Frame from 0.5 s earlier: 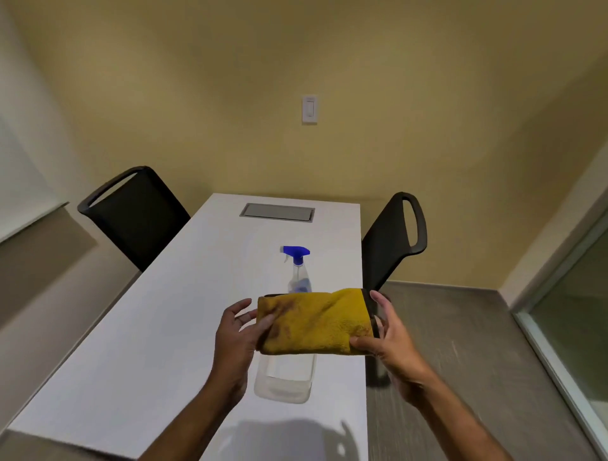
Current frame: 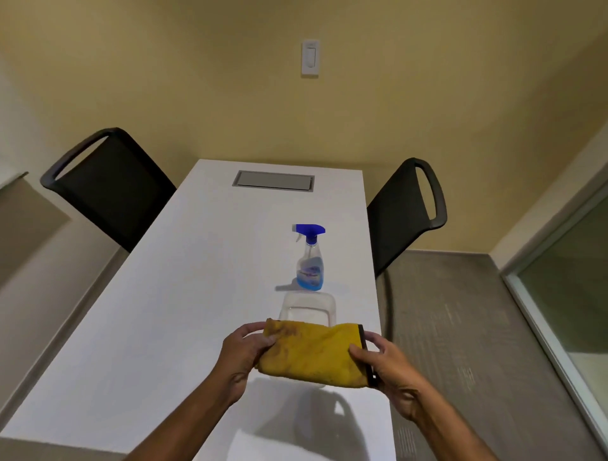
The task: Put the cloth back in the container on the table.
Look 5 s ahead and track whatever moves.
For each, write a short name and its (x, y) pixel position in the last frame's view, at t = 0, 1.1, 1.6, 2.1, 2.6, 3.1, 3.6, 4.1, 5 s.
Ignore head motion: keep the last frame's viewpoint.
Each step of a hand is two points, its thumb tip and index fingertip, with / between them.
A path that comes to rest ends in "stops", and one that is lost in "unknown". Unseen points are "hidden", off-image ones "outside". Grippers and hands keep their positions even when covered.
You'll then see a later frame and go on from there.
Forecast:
yellow cloth with black trim: (313, 354) (306, 334) (305, 339) (306, 347) stops
spray bottle with blue nozzle: (310, 259) (310, 259) (310, 259) (310, 259) (310, 259) (312, 256) (313, 249) (310, 278) (306, 294)
left hand: (275, 339)/(270, 327) (283, 325)/(277, 310) (285, 336)/(287, 316) (290, 336)/(294, 327) (302, 282)/(296, 265) (308, 265)/(303, 250) (309, 258)/(303, 240) (305, 289)/(303, 268) (295, 298)/(282, 281)
right hand: (347, 350)/(352, 335) (328, 331)/(333, 314) (325, 341)/(323, 319) (324, 339)/(326, 320) (314, 273)/(329, 259) (308, 261)/(319, 248) (310, 255)/(317, 239) (309, 286)/(312, 268) (310, 298)/(320, 286)

